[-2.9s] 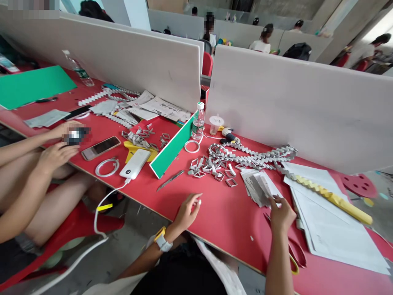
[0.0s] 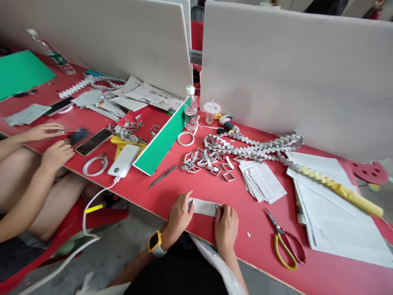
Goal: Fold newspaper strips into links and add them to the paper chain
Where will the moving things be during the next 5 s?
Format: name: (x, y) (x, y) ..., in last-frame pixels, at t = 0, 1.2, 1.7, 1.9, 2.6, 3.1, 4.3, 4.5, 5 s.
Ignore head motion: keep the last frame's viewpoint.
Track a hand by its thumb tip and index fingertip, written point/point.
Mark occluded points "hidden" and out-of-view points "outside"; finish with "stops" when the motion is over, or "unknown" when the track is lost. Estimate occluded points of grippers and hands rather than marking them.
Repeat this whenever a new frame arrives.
left hand: (191, 201)/(192, 192) (198, 209)/(199, 212) (195, 213)/(196, 211) (194, 207)/(195, 208) (191, 199)/(187, 198) (191, 197)/(187, 200) (189, 199)/(190, 199) (197, 210)/(196, 207) (192, 201)/(194, 203)
right hand: (220, 207)/(220, 208) (219, 216)/(214, 215) (214, 212)/(211, 215) (214, 211)/(213, 215) (213, 207)/(214, 214) (214, 207)/(215, 212) (210, 221)/(212, 208) (213, 214)/(210, 208) (207, 208)/(205, 208)

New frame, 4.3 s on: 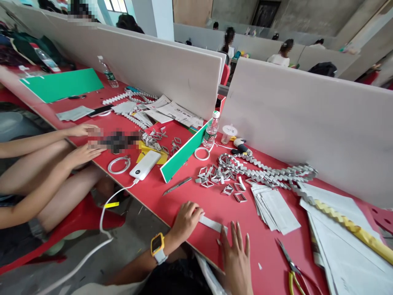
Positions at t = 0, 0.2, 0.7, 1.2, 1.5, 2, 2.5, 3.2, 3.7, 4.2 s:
newspaper strip: (211, 224) (214, 227) (211, 222) (208, 221) (207, 220) (207, 220) (206, 220) (215, 221) (215, 222) (219, 213)
left hand: (201, 214)/(202, 214) (207, 227)/(207, 223) (204, 216)/(205, 219) (200, 216)/(197, 217) (200, 214)/(197, 215) (200, 215)/(196, 217) (196, 212)/(194, 212) (195, 218)/(212, 216) (204, 221)/(210, 218) (210, 215)/(214, 213)
right hand: (219, 242)/(222, 227) (224, 234)/(221, 227) (217, 226)/(215, 226) (219, 223)/(218, 225) (217, 221)/(217, 223) (217, 220)/(220, 223) (219, 219)/(225, 225) (223, 219)/(228, 226) (226, 222)/(228, 225) (219, 216)/(215, 218)

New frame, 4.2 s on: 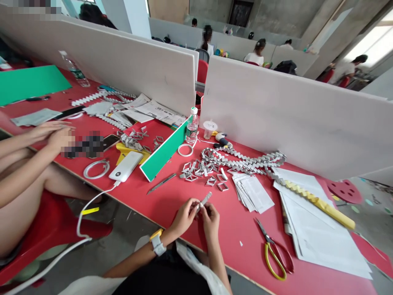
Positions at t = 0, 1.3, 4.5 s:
newspaper strip: (203, 202) (203, 207) (229, 199)
right hand: (202, 204)/(199, 207) (206, 208)/(203, 214) (231, 199)/(231, 198)

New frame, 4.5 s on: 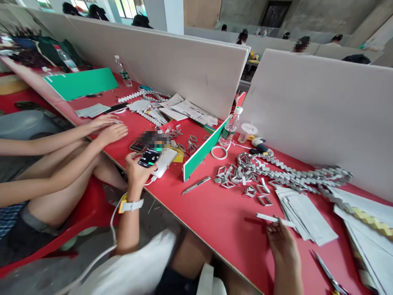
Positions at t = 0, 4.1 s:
right hand: (278, 220)/(276, 219) (271, 236)/(277, 224)

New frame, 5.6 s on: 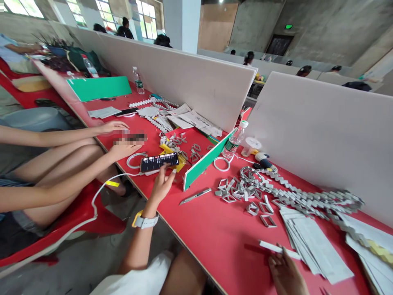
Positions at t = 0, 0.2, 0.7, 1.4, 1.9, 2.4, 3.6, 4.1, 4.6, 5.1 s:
newspaper strip: (279, 250) (278, 250) (279, 251) (279, 251) (279, 251) (274, 248) (224, 261) (219, 265) (222, 251) (223, 249)
left hand: (175, 171)/(171, 165) (174, 170)/(170, 164) (174, 170)/(169, 163) (164, 173)/(145, 154) (157, 168)/(140, 149) unknown
right hand: (281, 251)/(280, 248) (282, 250)/(280, 247) (282, 250)/(280, 248) (282, 252)/(280, 249) (281, 251)/(278, 247) (274, 250)/(272, 245) (223, 272)/(218, 255) (223, 274)/(220, 247) (227, 280)/(220, 247) (228, 281)/(223, 247)

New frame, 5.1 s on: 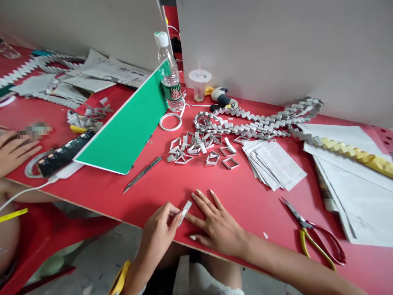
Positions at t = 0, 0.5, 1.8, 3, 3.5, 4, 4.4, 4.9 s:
newspaper strip: (184, 212) (185, 212) (187, 213) (187, 216) (199, 209) (199, 208) (227, 188) (225, 198)
left hand: (181, 211)/(176, 217) (181, 211)/(176, 220) (178, 223)/(186, 212) (181, 231)/(186, 215) (191, 207)/(190, 207) (178, 204)/(184, 206) (222, 186)/(229, 185) (216, 188)/(227, 188)
right hand: (193, 236)/(181, 211) (200, 230)/(193, 221) (198, 229)/(189, 218) (203, 218)/(191, 212) (207, 213)/(201, 213) (210, 212)/(203, 209) (229, 191)/(221, 183) (229, 193)/(221, 189)

